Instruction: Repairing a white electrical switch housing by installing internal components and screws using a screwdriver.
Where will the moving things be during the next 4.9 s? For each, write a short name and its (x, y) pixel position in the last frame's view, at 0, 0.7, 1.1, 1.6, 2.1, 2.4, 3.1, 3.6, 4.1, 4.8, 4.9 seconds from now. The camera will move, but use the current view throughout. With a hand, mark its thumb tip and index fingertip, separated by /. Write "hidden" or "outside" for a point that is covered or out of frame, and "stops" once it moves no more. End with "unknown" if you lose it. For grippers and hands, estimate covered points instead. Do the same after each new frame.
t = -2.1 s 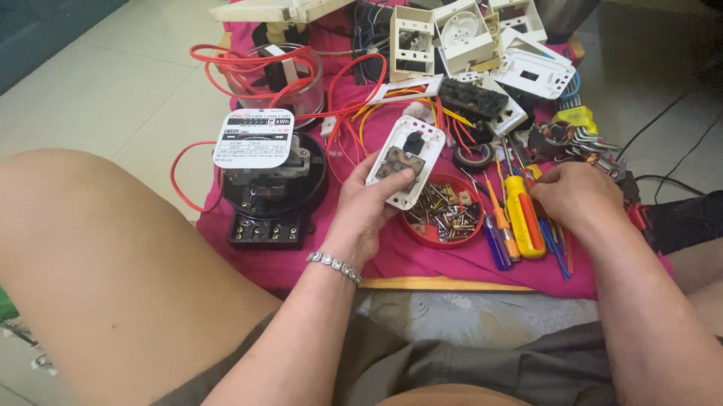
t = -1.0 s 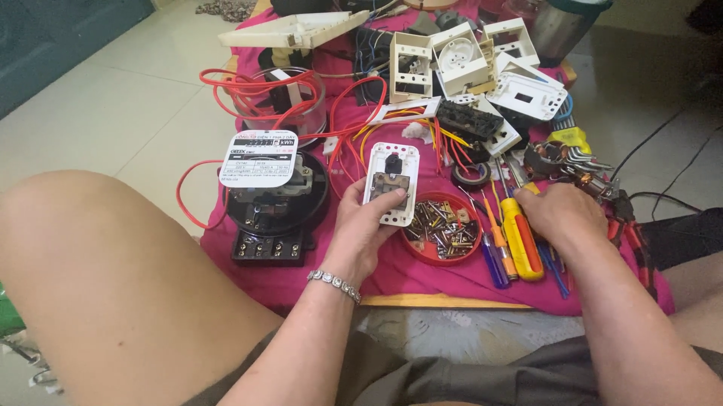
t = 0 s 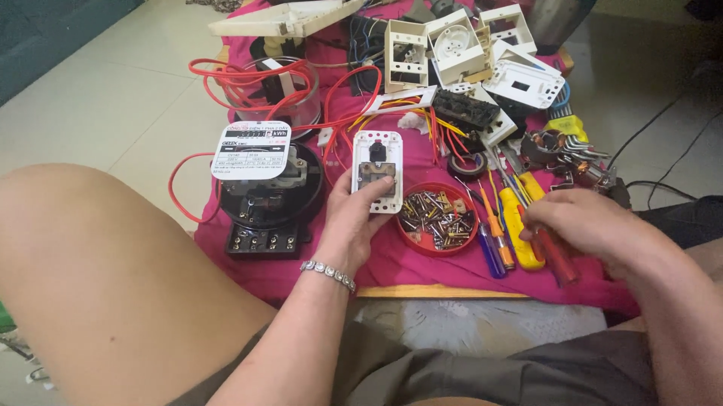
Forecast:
white electrical switch housing: (377, 171) (369, 165) (368, 164) (369, 164) (370, 164) (370, 166) (367, 166) (356, 161) (357, 159) (350, 153) (350, 154)
long red-handled screwdriver: (534, 218) (477, 220) (476, 223) (476, 222) (478, 223) (475, 222) (468, 229) (446, 228) (443, 232) stops
left hand: (386, 182)/(373, 165) (382, 184)/(367, 164) (382, 186)/(365, 162) (383, 187)/(366, 162) (383, 190)/(366, 163) (385, 191)/(367, 163) (382, 190)/(364, 164) (372, 186)/(351, 160) (370, 187)/(349, 157) (365, 183)/(345, 152) (369, 181)/(344, 151)
right hand: (532, 216)/(526, 230) (494, 225)/(447, 204) (489, 223)/(447, 207) (489, 224)/(448, 206) (487, 214)/(447, 204) (486, 223)/(447, 206) (466, 241)/(436, 214) (449, 217)/(440, 223) (461, 222)/(440, 237) (437, 246)/(430, 234) (440, 247)/(437, 229)

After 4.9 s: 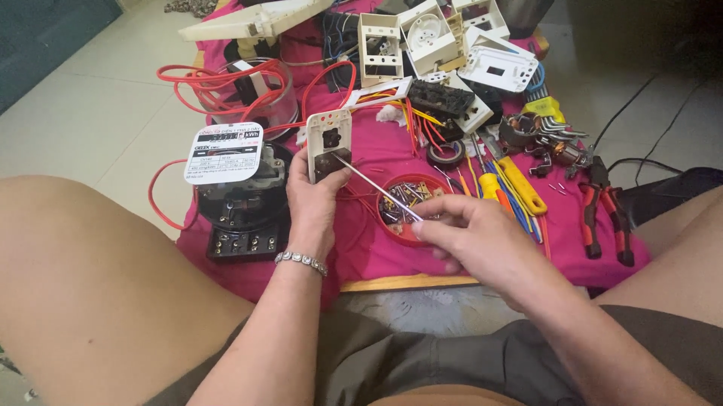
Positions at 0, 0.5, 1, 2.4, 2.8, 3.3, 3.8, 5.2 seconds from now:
long red-handled screwdriver: (418, 219) (416, 221) (413, 221) (441, 206) (432, 216) (434, 217) (431, 216) (421, 215)
right hand: (419, 233)/(417, 216) (412, 231)/(414, 219) (418, 215)/(409, 225) (448, 213)/(427, 205) (438, 224)/(414, 221) (438, 217)/(417, 218) (446, 206)/(419, 208) (432, 217)/(425, 223)

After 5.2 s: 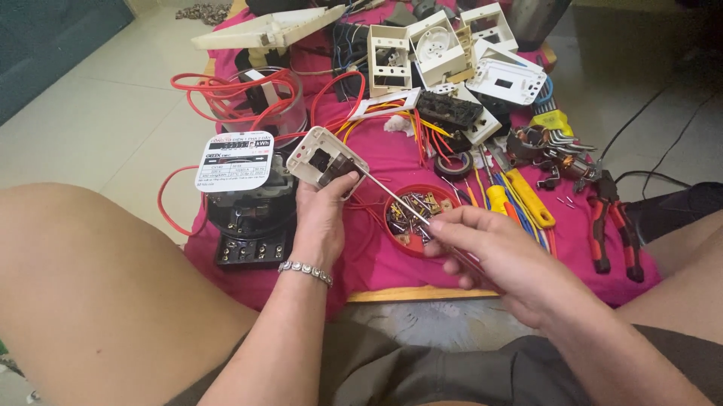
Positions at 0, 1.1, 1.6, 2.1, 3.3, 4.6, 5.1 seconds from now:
white electrical switch housing: (328, 162) (328, 161) (329, 160) (325, 160) (406, 175) (412, 215) (417, 217)
long red-handled screwdriver: (428, 223) (428, 227) (430, 225) (436, 212) (470, 191) stops
left hand: (351, 180)/(336, 159) (351, 181)/(338, 157) (352, 179)/(338, 157) (345, 170)/(330, 155) (405, 168)/(397, 168) (419, 195)/(412, 192) (422, 197)/(420, 195)
right hand: (439, 226)/(432, 232) (444, 218)/(417, 228) (448, 217)/(418, 223) (443, 217)/(421, 226) (443, 191)/(460, 189) (438, 197)/(447, 189) (441, 200)/(451, 190)

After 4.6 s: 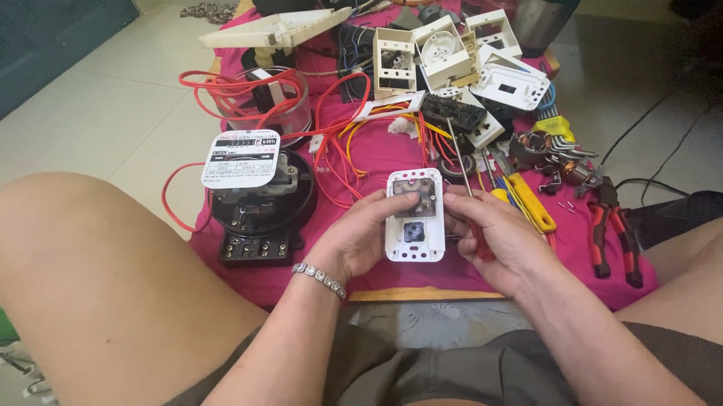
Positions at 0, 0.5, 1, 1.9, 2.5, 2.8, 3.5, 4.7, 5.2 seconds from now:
white electrical switch housing: (415, 214) (419, 217) (420, 217) (410, 202) (350, 171) (343, 164) (341, 160) (341, 157) (343, 153)
long red-handled screwdriver: (470, 193) (469, 192) (470, 193) (468, 192) (436, 194) (430, 219) (426, 219) (427, 225) (432, 219)
left hand: (422, 194)/(415, 192) (425, 197)/(423, 196) (426, 196)/(425, 193) (411, 184)/(410, 180) (362, 165)/(343, 151) (350, 168)/(336, 150) (352, 173)/(334, 147) (354, 175)/(338, 146) (356, 169)/(345, 145)
right hand: (441, 197)/(450, 189) (444, 200)/(454, 191) (444, 199)/(452, 190) (442, 198)/(450, 193) (440, 219)/(434, 188) (433, 238)/(424, 211) (437, 235)/(423, 217) (449, 216)/(425, 226) (451, 208)/(416, 218)

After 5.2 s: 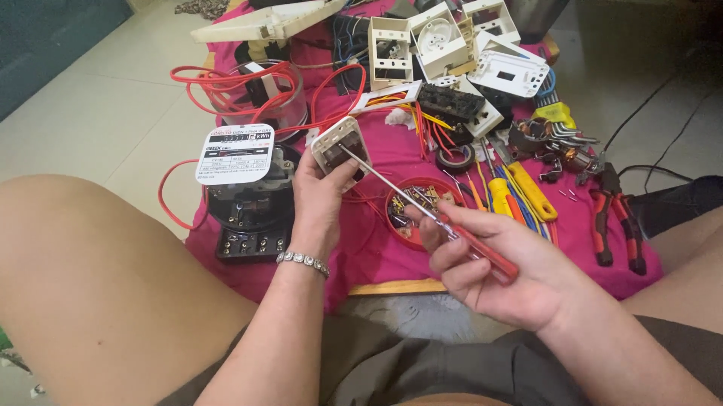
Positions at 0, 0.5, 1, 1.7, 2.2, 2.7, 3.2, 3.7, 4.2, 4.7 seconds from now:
long red-handled screwdriver: (429, 214) (424, 218) (421, 219) (418, 220) (420, 221) (416, 221) (425, 204) (434, 199) (426, 203) (427, 215)
left hand: (352, 165)/(340, 141) (351, 166)/(339, 141) (350, 167)/(338, 141) (349, 168)/(336, 140) (350, 170)/(339, 142) (347, 171)/(329, 140) (339, 165)/(320, 146) (346, 160)/(336, 147) stops
right hand: (449, 202)/(414, 213) (445, 212)/(413, 222) (434, 213)/(415, 227) (435, 217)/(416, 224) (436, 216)/(413, 221) (427, 218)/(402, 223) (430, 225)/(417, 210) (440, 220)/(427, 203) (434, 228)/(420, 209) (434, 236)/(417, 223)

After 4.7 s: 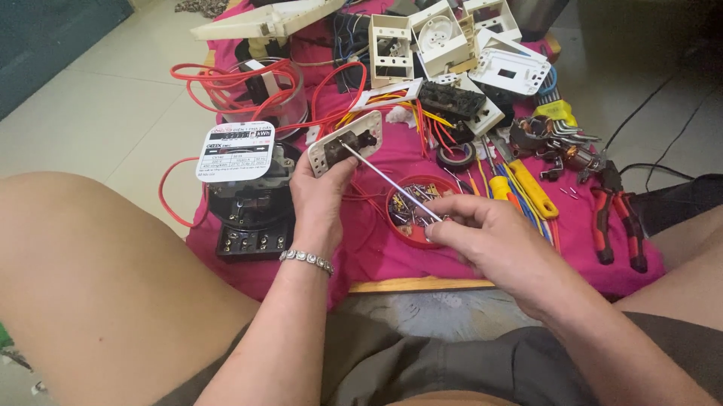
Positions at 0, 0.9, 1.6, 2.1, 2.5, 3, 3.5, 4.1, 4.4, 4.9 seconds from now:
long red-handled screwdriver: (429, 212) (419, 217) (418, 211) (421, 215) (420, 217) (417, 215) (416, 213) (420, 215) (420, 218) (463, 179)
left hand: (350, 165)/(338, 146) (350, 166)/(334, 144) (349, 166)/(334, 143) (350, 166)/(331, 142) (352, 166)/(334, 142) (350, 166)/(332, 141) (351, 166)/(334, 136) (354, 168)/(338, 141) (353, 167)/(336, 141) (332, 148)/(332, 148)
right hand: (436, 233)/(418, 220) (439, 211)/(415, 229) (426, 229)/(424, 227) (424, 228)/(424, 227) (436, 211)/(415, 231) (424, 225)/(417, 230) (430, 224)/(410, 206) (434, 219)/(412, 210) (434, 215)/(410, 210) (466, 181)/(447, 185)

